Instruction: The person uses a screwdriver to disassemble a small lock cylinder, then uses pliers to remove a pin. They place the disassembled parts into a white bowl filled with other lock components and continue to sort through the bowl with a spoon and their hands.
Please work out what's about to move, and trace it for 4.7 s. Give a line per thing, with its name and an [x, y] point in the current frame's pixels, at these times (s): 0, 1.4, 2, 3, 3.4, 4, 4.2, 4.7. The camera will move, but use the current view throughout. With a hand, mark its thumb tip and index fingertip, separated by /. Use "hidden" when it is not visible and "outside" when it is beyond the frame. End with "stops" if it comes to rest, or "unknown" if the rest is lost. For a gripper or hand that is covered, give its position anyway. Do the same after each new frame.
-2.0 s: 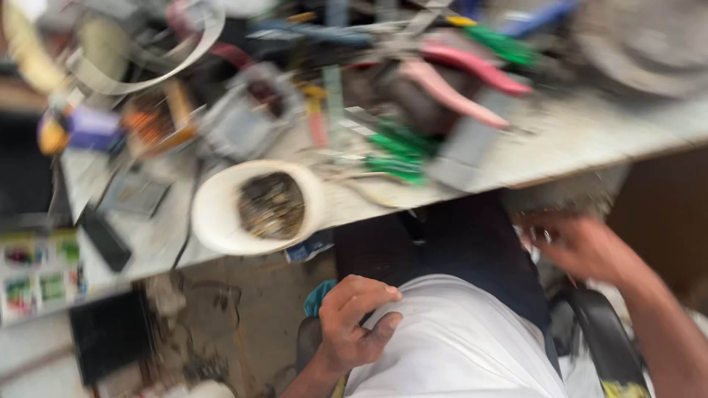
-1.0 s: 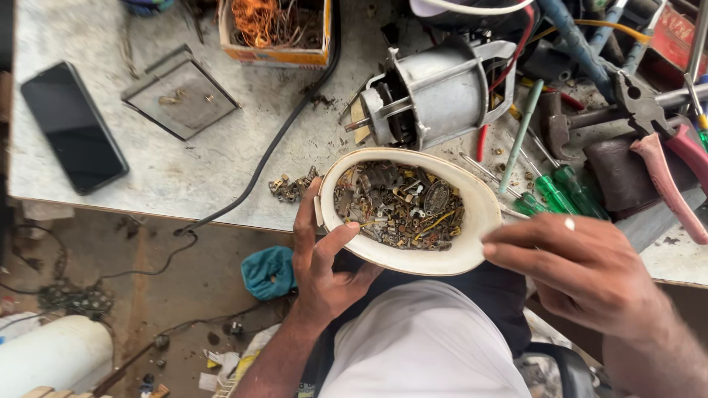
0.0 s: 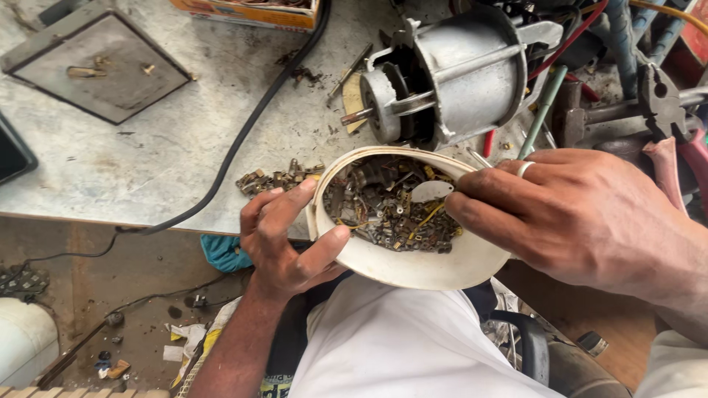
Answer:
white oval bowl of small metal parts: [409, 217] [393, 222] [392, 224] [399, 228] [406, 231] [404, 230] [399, 230] [394, 230]
left hand: [376, 247]/[344, 233] [372, 252]/[330, 240] stops
right hand: [503, 231]/[455, 191] [438, 222]/[425, 216] [418, 231]/[406, 224] [467, 255]/[428, 235] [484, 257]/[466, 239] [478, 252]/[454, 236] [460, 231]/[437, 218] [400, 227]/[395, 215]

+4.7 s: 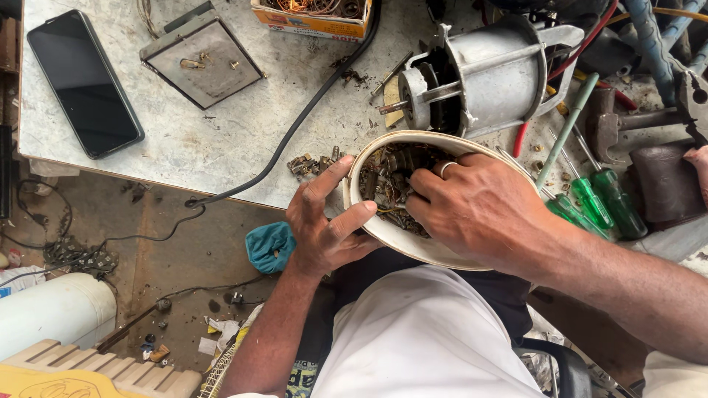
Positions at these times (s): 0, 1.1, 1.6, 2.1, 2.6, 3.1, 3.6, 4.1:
white oval bowl of small metal parts: [426, 199] [457, 241] [457, 241] [457, 241] [457, 241] [457, 241] [457, 241] [448, 214]
small brass lock cylinder: hidden [474, 238] [435, 279] hidden hidden hidden hidden hidden
left hand: [400, 236]/[371, 206] [459, 295]/[423, 258] [447, 314]/[423, 290] [285, 159]/[282, 160] [205, 120]/[196, 119] [276, 158]/[262, 153] [314, 191]/[312, 179] [414, 249]/[416, 237]
right hand: [429, 211]/[426, 200] [489, 240]/[475, 220] [454, 276]/[443, 267] [459, 315]/[463, 302] [489, 324]/[497, 314] [492, 318]/[502, 308] [488, 280]/[498, 275] [472, 269]/[470, 270]

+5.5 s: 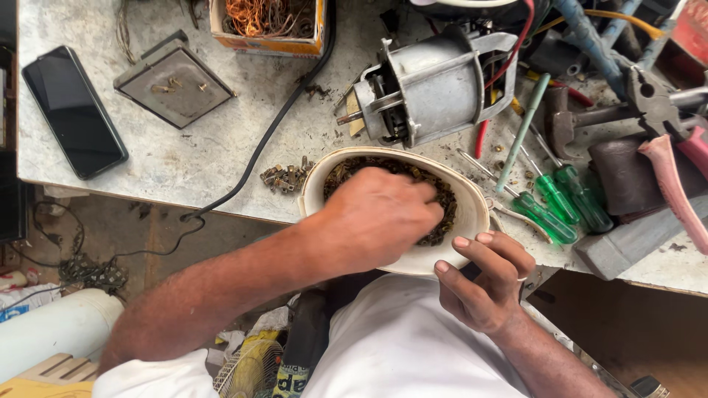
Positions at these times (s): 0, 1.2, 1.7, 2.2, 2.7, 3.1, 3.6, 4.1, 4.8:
small brass lock cylinder: hidden [415, 205] [411, 204] [445, 248] [476, 289] [499, 319] [536, 317] [556, 303] [498, 309]
left hand: [413, 226]/[413, 220] [420, 213]/[426, 191] [412, 198]/[427, 192] [413, 207]/[421, 203] [444, 231]/[444, 226] [509, 331]/[504, 324] [538, 328]/[539, 309] [567, 256]/[611, 244] [491, 314]/[498, 304]
right hand: [445, 256]/[436, 266] [476, 280]/[500, 272] [479, 284]/[502, 274] [487, 287]/[513, 280] [494, 299]/[515, 285] [494, 326]/[499, 296] [532, 329]/[529, 306] [559, 317]/[567, 305] [494, 326]/[505, 321]

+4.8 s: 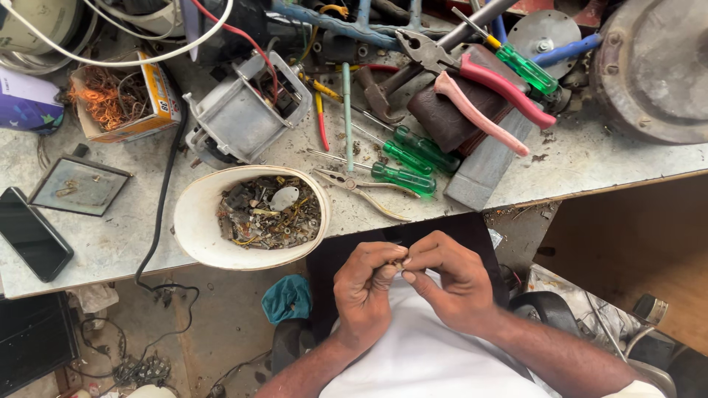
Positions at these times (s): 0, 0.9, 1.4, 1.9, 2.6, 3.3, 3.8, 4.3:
green-handled screwdriver: [392, 149] [392, 142] [451, 194] [426, 269] [428, 280] [421, 280] [423, 275] [438, 251]
small brass lock cylinder: [400, 262] [361, 252] [363, 237] [363, 240] [365, 255] [369, 259] [367, 252] [379, 220]
left hand: [393, 268]/[399, 258] [354, 255]/[372, 246] [356, 242]/[375, 236] [358, 243]/[377, 234] [366, 251]/[374, 245] [371, 253]/[375, 247] [367, 249]/[373, 242] [378, 217]/[383, 209]
right hand: [406, 278]/[406, 269] [397, 155]/[423, 145] [457, 206]/[457, 189] [435, 275]/[433, 262] [433, 289]/[434, 270] [423, 295]/[411, 274] [429, 276]/[409, 264] [445, 257]/[444, 249]

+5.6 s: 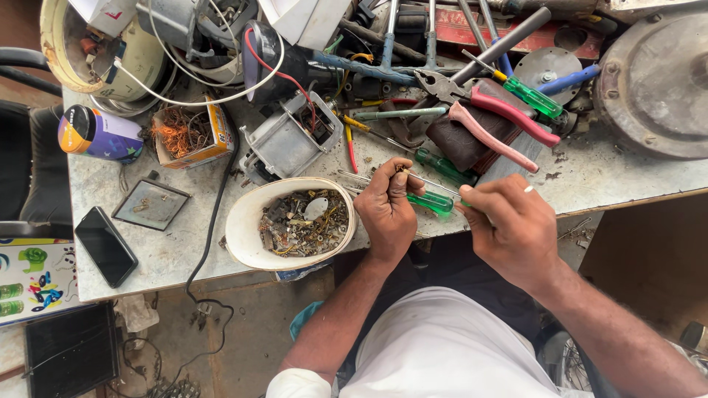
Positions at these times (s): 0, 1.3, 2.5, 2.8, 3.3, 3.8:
right hand: [459, 202]/[465, 192] [452, 197]/[457, 185] [452, 192]/[454, 186] [450, 196]/[460, 185] [456, 197]/[463, 176] [456, 197]/[456, 177]

